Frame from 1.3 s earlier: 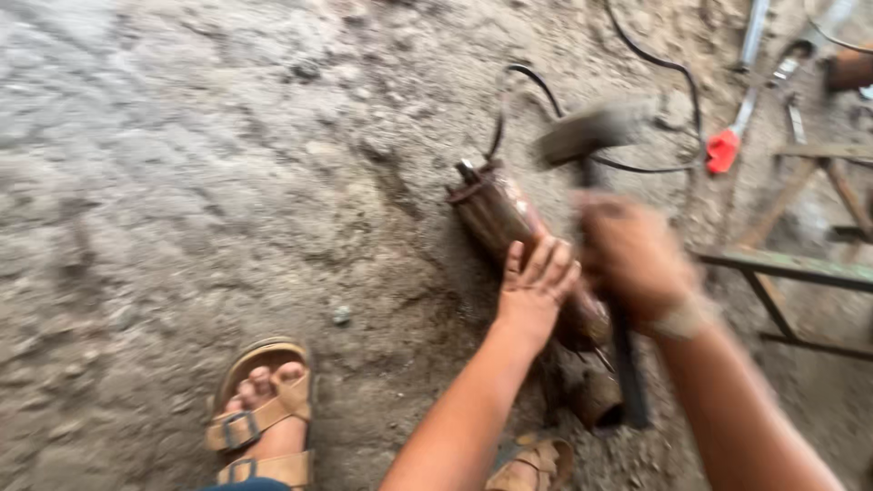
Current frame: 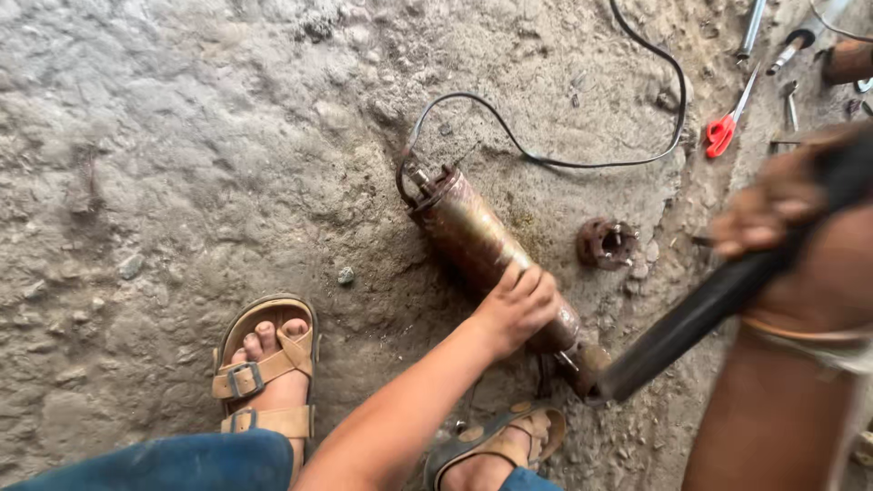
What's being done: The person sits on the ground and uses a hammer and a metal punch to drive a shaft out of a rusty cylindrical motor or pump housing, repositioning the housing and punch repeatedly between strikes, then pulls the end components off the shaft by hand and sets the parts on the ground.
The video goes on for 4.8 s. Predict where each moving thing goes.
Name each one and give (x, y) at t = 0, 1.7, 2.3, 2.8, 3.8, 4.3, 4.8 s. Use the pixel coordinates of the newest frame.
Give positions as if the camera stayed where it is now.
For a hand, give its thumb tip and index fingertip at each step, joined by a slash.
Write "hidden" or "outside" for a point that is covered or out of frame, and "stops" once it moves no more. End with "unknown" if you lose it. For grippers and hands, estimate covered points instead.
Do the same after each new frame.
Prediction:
rusty cylindrical motor housing: (494, 259) (482, 286) (486, 290) (479, 299) (482, 304) (476, 300) (484, 302)
black-handled hammer: (784, 245) (534, 274) (557, 234) (509, 292) (544, 286) (583, 374) (500, 417)
left hand: (538, 314)/(554, 296) (550, 307)/(548, 285) (546, 310)/(548, 284) (545, 320)/(545, 296) (557, 305)/(553, 279) (546, 310)/(556, 289) (440, 284)/(435, 264)
right hand: (789, 175)/(748, 203) (544, 277)/(533, 296) (561, 241)/(548, 270) (487, 238)/(487, 263) (582, 204)/(544, 200) (552, 385)/(558, 383) (500, 428)/(500, 419)

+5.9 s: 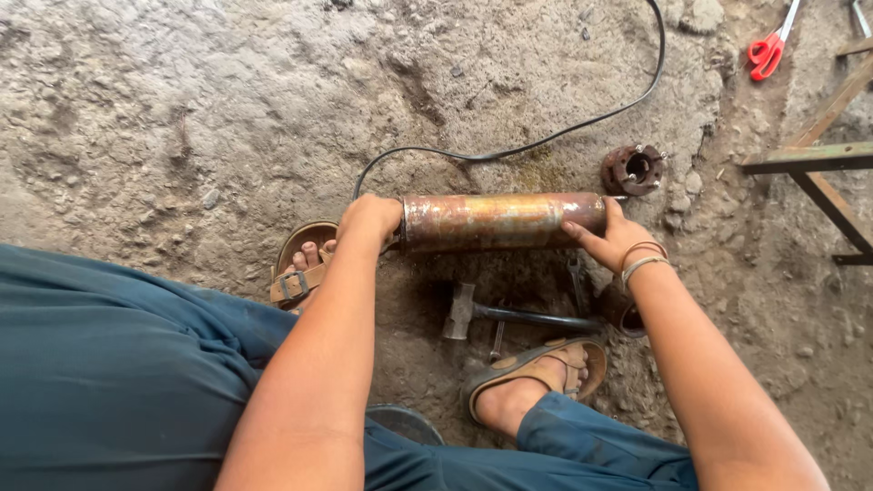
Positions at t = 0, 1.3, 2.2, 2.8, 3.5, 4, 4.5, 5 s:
rusty cylindrical motor housing: (499, 222) (489, 214) (484, 230) (481, 228) (474, 216) (483, 220) (473, 215) (471, 221)
black-handled hammer: (507, 315) (508, 313) (502, 333) (496, 320) (506, 320) (506, 320) (510, 322) (515, 315)
left hand: (391, 206)/(380, 218) (417, 130)/(385, 129) (499, 226)/(481, 187) (497, 243)/(484, 187) (484, 248)/(482, 181) (456, 256)/(466, 222) (445, 250)/(460, 204) (481, 247)/(476, 184)
right hand: (566, 228)/(607, 194) (492, 333)/(506, 311) (489, 349)/(492, 337) (487, 334)/(492, 312) (481, 328)/(482, 322) (476, 320)/(479, 315) (479, 325)/(481, 323) (482, 322)/(484, 322)

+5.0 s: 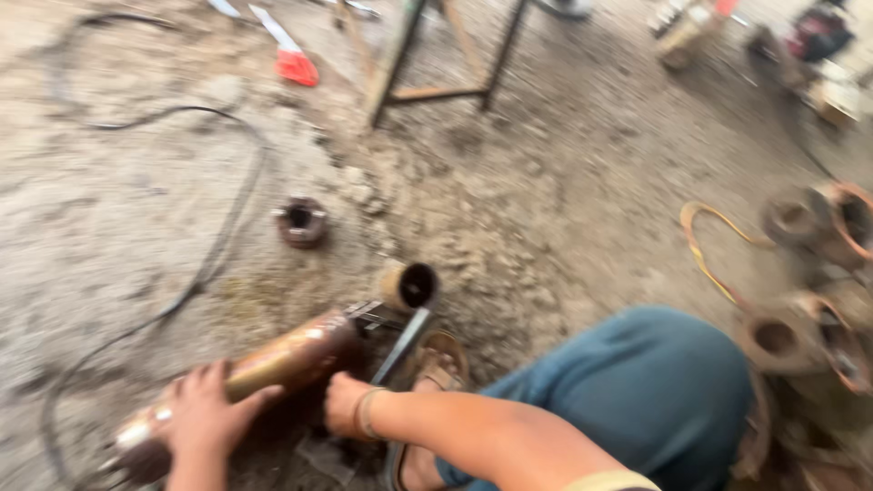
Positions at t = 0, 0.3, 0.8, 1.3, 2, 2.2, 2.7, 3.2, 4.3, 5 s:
dark metal punch: hidden hidden hidden outside outside outside outside outside outside (185, 97)
left hand: (279, 390)/(222, 359) (285, 388)/(233, 359) (282, 377)/(198, 362) (278, 389)/(216, 359) (140, 289)/(91, 273) (119, 257)/(74, 241) (88, 148)/(24, 143) (104, 176)/(33, 178) (136, 213)/(66, 215) (120, 180)/(40, 182)
right hand: (351, 427)/(354, 424) (357, 423)/(361, 419) (385, 424)/(355, 397) (352, 406)/(343, 396) (308, 334)/(319, 321) (281, 257)/(290, 247) (251, 130)/(256, 119) (184, 49)/(186, 18) outside (267, 251)/(264, 231)

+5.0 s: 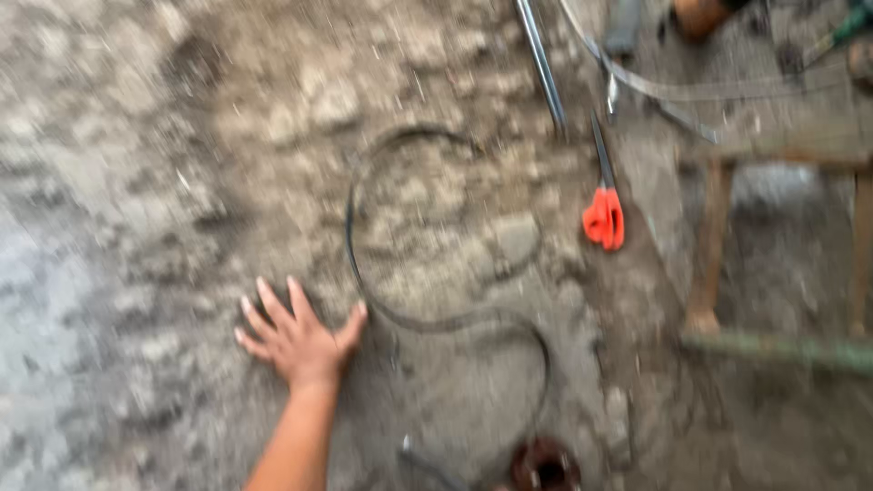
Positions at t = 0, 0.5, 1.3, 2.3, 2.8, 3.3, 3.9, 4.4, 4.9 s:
dark metal punch: (471, 245) (439, 490) outside outside outside outside outside outside outside
left hand: (364, 307)/(290, 279) (359, 379)/(299, 318) outside outside outside outside outside outside outside
right hand: (484, 460)/(486, 425) outside/(454, 469) outside outside outside outside outside outside outside

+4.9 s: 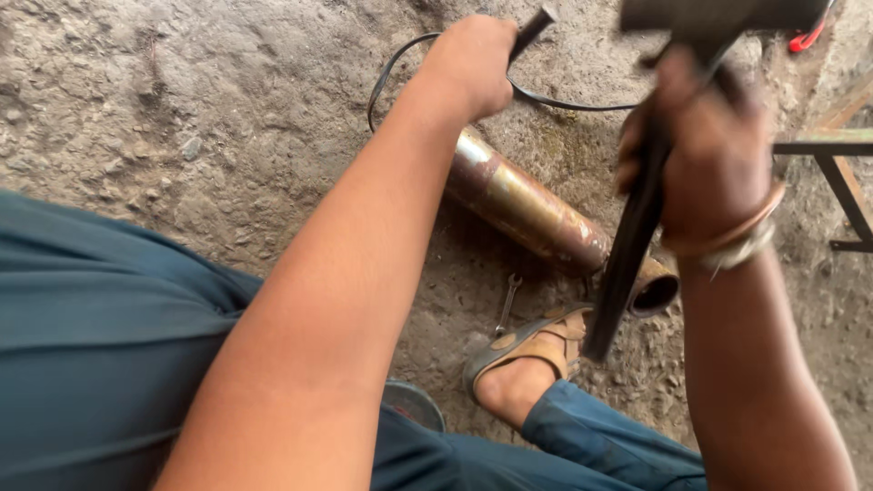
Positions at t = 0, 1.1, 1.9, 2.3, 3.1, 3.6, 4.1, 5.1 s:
black-handled hammer: (662, 130) (691, 92) (678, 125) (676, 123) (690, 97) (666, 102) (671, 140) (690, 111)
dark metal punch: (502, 61) (508, 75) (498, 69) (500, 70) (485, 62) (497, 64) (480, 53) (481, 61)
left hand: (490, 79)/(503, 52) (495, 91)/(510, 67) (487, 85)/(501, 62) (486, 88)/(503, 68) (479, 75)/(496, 53) (486, 76)/(503, 51) (463, 69)/(482, 51) (466, 75)/(482, 54)
right hand: (672, 69)/(654, 80) outside (636, 16)/(635, 49) outside/(650, 24) outside/(628, 26) outside/(638, 25) (659, 61)/(650, 86) outside/(666, 36)

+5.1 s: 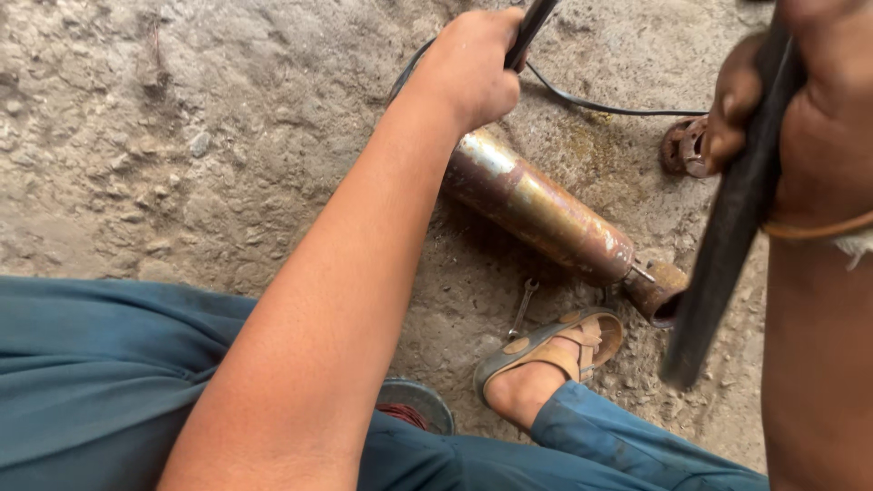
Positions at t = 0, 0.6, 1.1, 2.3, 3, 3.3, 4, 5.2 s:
black-handled hammer: (753, 150) (716, 128) (840, 122) (843, 115) (766, 119) (749, 135) (861, 61) (865, 86)
dark metal punch: (511, 60) (514, 73) (518, 73) (514, 79) (517, 84) stops
left hand: (494, 75)/(513, 53) (499, 88)/(514, 72) (510, 79)/(525, 54) (506, 92)/(525, 62) (507, 95)/(527, 69) (505, 100)/(529, 66) (502, 94)/(515, 80) (504, 101)/(528, 76)
right hand: outside/(733, 58) outside outside outside outside/(708, 5) outside outside outside

